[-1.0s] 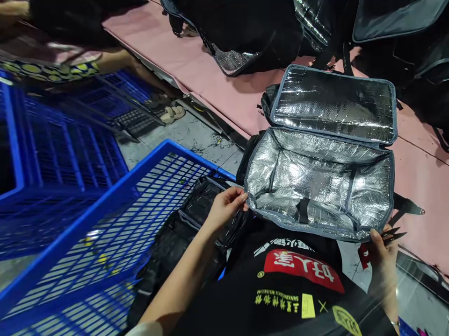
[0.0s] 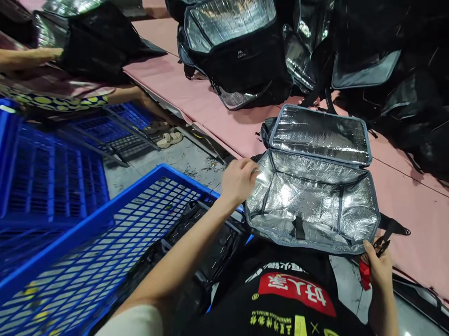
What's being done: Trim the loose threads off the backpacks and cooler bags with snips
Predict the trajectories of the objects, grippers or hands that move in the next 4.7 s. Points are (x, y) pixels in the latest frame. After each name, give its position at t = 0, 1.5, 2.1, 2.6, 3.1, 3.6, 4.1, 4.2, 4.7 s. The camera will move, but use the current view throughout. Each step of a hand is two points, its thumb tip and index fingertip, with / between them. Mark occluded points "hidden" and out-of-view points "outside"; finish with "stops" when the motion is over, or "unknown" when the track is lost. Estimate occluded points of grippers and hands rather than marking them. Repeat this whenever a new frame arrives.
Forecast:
black foil-lined cooler backpack: (314, 182) (302, 184) stops
black thread snips with red ribbon: (377, 249) (332, 154) (328, 152) (325, 155) (318, 152) (332, 151) (331, 155) (330, 155) (330, 149)
left hand: (260, 171)/(260, 170) (310, 156)/(304, 161) (309, 156)/(305, 160) (306, 155)/(304, 162) (304, 155)/(303, 161) (305, 152)/(307, 155) (315, 160)/(314, 163) (315, 161)/(315, 164) (303, 167)/(301, 169)
right hand: (365, 242)/(372, 249) (332, 159)/(328, 154) (329, 157)/(323, 154) (325, 157)/(322, 154) (318, 155)/(315, 155) (333, 155)/(329, 151) (333, 157)/(328, 153) (332, 157)/(326, 153) (323, 154)/(321, 147)

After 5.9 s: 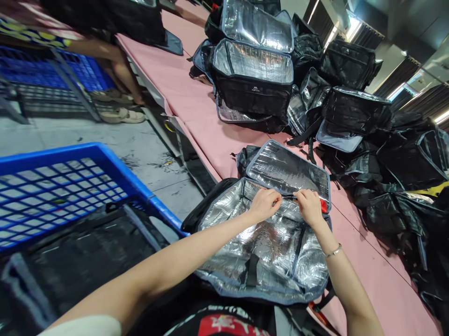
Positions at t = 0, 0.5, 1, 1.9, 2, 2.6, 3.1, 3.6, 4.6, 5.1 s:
black thread snips with red ribbon: (295, 196) (295, 196) (283, 189) (282, 190) (281, 190) (287, 198) (287, 199) (286, 197) (284, 197) (302, 209)
left hand: (280, 200)/(280, 203) (280, 200)/(279, 203) (265, 199)/(267, 203) (268, 196)/(266, 200) (268, 196)/(266, 201) (270, 183)/(271, 185) (272, 182)/(273, 185) (273, 181)/(272, 185) (274, 182)/(269, 189) (274, 192)/(277, 190)
right hand: (295, 199)/(293, 197) (297, 198)/(294, 198) (282, 192)/(281, 192) (282, 193)/(278, 190) (282, 192)/(278, 190) (284, 199)/(287, 200) (283, 200)/(286, 203) (281, 196)/(283, 201) (279, 196)/(282, 202) (298, 198)/(298, 204)

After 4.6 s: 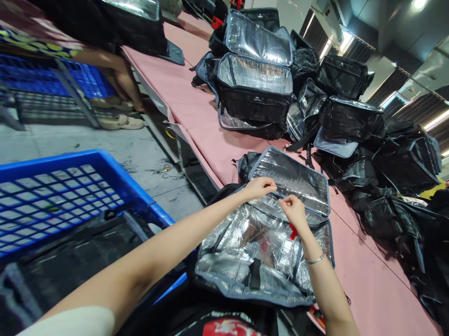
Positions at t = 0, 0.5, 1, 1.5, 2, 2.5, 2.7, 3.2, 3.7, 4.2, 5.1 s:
black thread snips with red ribbon: (286, 202) (303, 212) (304, 214) (307, 233) (297, 242) (303, 250) (306, 254) (310, 257) (315, 260) (312, 261) (311, 261)
left hand: (277, 187)/(272, 193) (276, 196)/(279, 195) (274, 203)/(275, 206) (281, 213)/(278, 224) (284, 220)/(280, 230) (284, 227)/(280, 238) (285, 231)/(281, 242) (286, 235)/(282, 246) (286, 236)/(283, 248) (287, 237)/(284, 247) (288, 240)/(283, 253)
right hand: (281, 200)/(284, 206) (299, 202)/(300, 208) (297, 210)/(292, 217) (299, 227)/(293, 230) (296, 242)/(297, 241) (301, 248)/(300, 249) (303, 254)/(304, 253) (306, 256)/(307, 256) (313, 260)/(314, 260) (311, 264)/(309, 263) (307, 264)/(307, 262)

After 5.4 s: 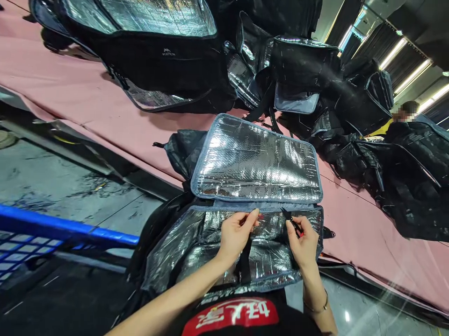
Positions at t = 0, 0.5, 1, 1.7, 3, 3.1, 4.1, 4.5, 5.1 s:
black foil-lined cooler backpack: (240, 207) (237, 205) (235, 207) (249, 210) (253, 209) (253, 208) (259, 213) stops
black thread snips with red ribbon: (293, 223) (328, 225) (333, 225) (340, 237) (292, 209) (292, 206) (301, 198) (301, 206) (301, 210)
left hand: (259, 212)/(258, 223) (258, 216)/(256, 226) (259, 230)/(257, 238) (252, 211)/(252, 224) (264, 221)/(263, 236) (265, 217)/(264, 232) (276, 195)/(271, 199) (278, 196)/(273, 200) (279, 198)/(274, 201)
right hand: (291, 225)/(291, 223) (330, 222)/(321, 224) (323, 218)/(323, 224) (330, 231)/(327, 231) (294, 210)/(289, 207) (296, 206)/(288, 204) (296, 201)/(296, 198) (305, 211)/(297, 205) (307, 214)/(300, 212)

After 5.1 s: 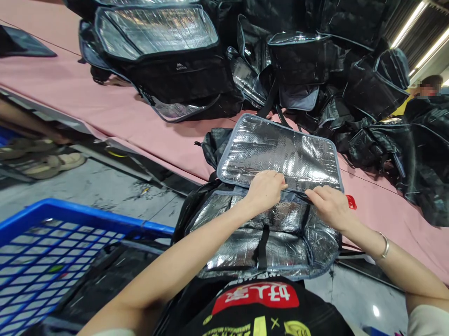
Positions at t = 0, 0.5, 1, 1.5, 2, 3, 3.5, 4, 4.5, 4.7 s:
black foil-lined cooler backpack: (268, 198) (270, 198) (272, 198) (272, 199) (273, 200) (272, 195) stops
black thread snips with red ribbon: (307, 193) (308, 188) (300, 187) (316, 185) (311, 187) (312, 180) (301, 179) (311, 175) (309, 174) (305, 172)
left hand: (285, 183)/(281, 187) (288, 186)/(283, 189) (288, 185)/(283, 189) (288, 184)/(283, 187) (291, 186)/(291, 186) (289, 181)/(290, 184) (289, 179)/(290, 181) (290, 167)/(287, 177) (290, 169)/(290, 172) (290, 168)/(289, 171)
right hand: (313, 196)/(306, 195) (310, 193)/(307, 192) (304, 190)/(298, 183) (311, 194)/(308, 185) (312, 188)/(310, 192) (311, 182)/(310, 178) (306, 178)/(302, 181) (308, 175)/(308, 173) stops

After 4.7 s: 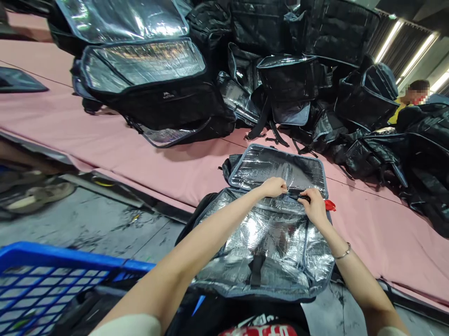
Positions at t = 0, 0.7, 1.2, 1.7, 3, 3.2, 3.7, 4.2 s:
black foil-lined cooler backpack: (265, 222) (265, 221) (270, 226) (270, 227) (268, 236) (271, 234) (266, 233) (264, 236)
black thread snips with red ribbon: (302, 196) (297, 193) (304, 194) (303, 199) (336, 250) (328, 263) (332, 260) (333, 269)
left hand: (285, 191)/(284, 194) (284, 191)/(284, 194) (244, 182)/(246, 182) (238, 188)/(234, 182) (226, 246)/(214, 231) (228, 258)/(215, 241) (229, 268)/(219, 250) (231, 269)/(220, 249)
right hand: (302, 198)/(301, 196) (297, 195)/(296, 195) (301, 195)/(303, 192) (298, 199)/(301, 193) (331, 250)/(325, 244) (317, 254)/(315, 255) (318, 254)/(319, 261) (326, 265)/(327, 258)

